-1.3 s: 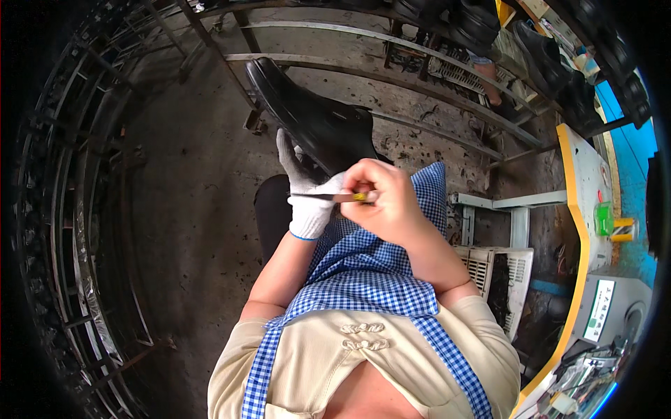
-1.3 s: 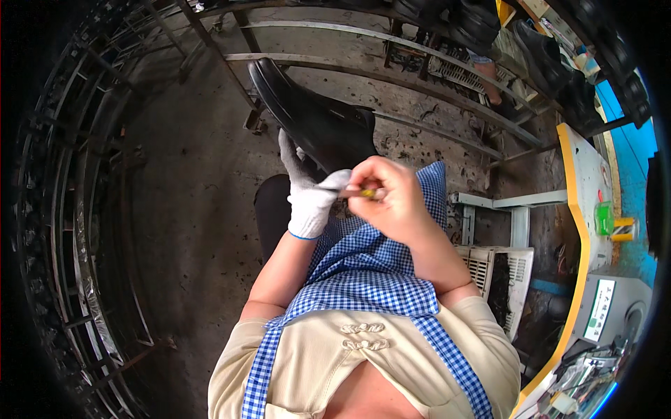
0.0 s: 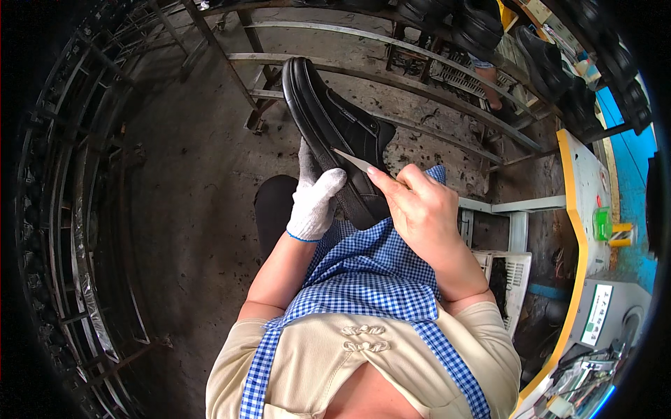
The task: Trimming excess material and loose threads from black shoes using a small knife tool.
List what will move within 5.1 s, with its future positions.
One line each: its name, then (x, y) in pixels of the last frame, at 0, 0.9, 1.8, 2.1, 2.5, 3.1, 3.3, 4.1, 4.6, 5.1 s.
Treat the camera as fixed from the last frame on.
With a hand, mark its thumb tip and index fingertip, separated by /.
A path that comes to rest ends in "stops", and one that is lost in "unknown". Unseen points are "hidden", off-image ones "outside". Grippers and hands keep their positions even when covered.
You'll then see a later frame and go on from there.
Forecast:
black leather shoe: (335, 136) (333, 135) (330, 136) (324, 133) (367, 101) hidden hidden hidden hidden hidden
black leather shoe: hidden hidden hidden hidden hidden hidden hidden hidden outside (348, 143)
small knife with yellow handle: (359, 163) (345, 157) hidden hidden hidden (387, 182) (387, 179) (394, 178) (413, 175) (400, 116)
left hand: (339, 172)/(320, 136) (341, 173)/(317, 137) (303, 172)/(326, 149) (297, 180)/(320, 146) (344, 220)/(320, 170) outside unknown
right hand: (388, 193)/(371, 170) (370, 187)/(359, 165) (386, 192)/(373, 181) (345, 209)/(327, 200) (368, 158)/(355, 165) (363, 189)/(359, 165) (367, 187)/(361, 172) (375, 188)/(367, 186) (391, 181)/(385, 164) (377, 134)/(370, 119)

